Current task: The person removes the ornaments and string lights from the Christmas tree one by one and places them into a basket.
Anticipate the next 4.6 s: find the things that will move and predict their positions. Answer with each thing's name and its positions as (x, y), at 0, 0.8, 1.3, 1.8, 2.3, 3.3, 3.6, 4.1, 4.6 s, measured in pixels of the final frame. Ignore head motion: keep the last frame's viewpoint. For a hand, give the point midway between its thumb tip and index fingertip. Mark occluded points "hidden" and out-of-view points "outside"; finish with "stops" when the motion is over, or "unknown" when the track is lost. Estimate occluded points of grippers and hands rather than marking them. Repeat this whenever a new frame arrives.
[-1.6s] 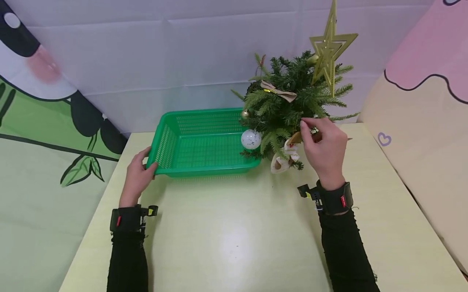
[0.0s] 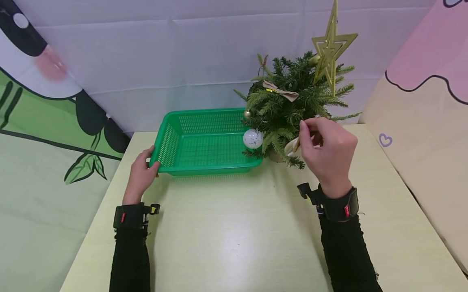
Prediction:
snowman ornament with hat: (293, 147) (249, 169) (202, 156) (209, 158) (210, 158) (212, 155) stops
right hand: (297, 124) (255, 146) (202, 133) (201, 135) (197, 147) (188, 155) (200, 171) (285, 145) (355, 121)

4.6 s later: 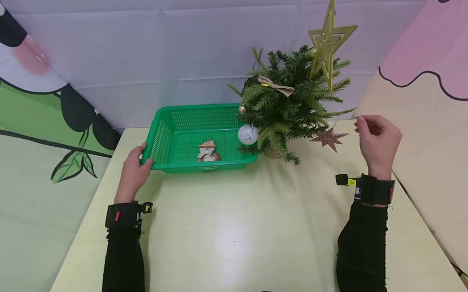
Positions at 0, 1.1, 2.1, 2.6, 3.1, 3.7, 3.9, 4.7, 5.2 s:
pink glitter star ornament: (328, 139) (342, 133) (357, 140) (355, 148) (314, 167) (229, 165) (205, 157) (205, 153) (209, 154)
right hand: (350, 117) (350, 112) (369, 115) (370, 121) (324, 140) (233, 155) (209, 151) (208, 147) (205, 150)

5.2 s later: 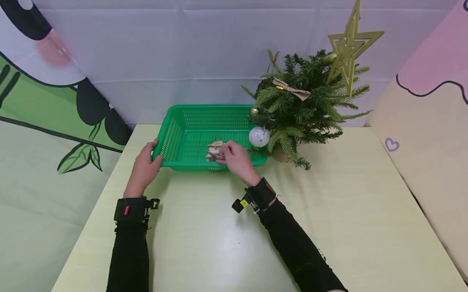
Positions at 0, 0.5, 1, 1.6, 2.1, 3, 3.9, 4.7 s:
left hand: (152, 145) (153, 146) (153, 145) (153, 145) (152, 145) (157, 132) (157, 135) (158, 130)
right hand: (215, 150) (212, 148) (212, 144) (208, 148) (245, 131) (259, 126) (260, 125) (259, 122)

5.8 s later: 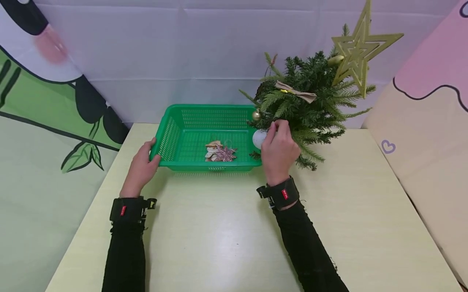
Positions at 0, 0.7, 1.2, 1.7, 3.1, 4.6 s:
white ball ornament: (260, 139) (256, 143) (254, 143) (254, 145) (231, 139) hidden
right hand: (267, 124) (267, 124) (266, 122) (263, 121) (230, 138) (211, 159)

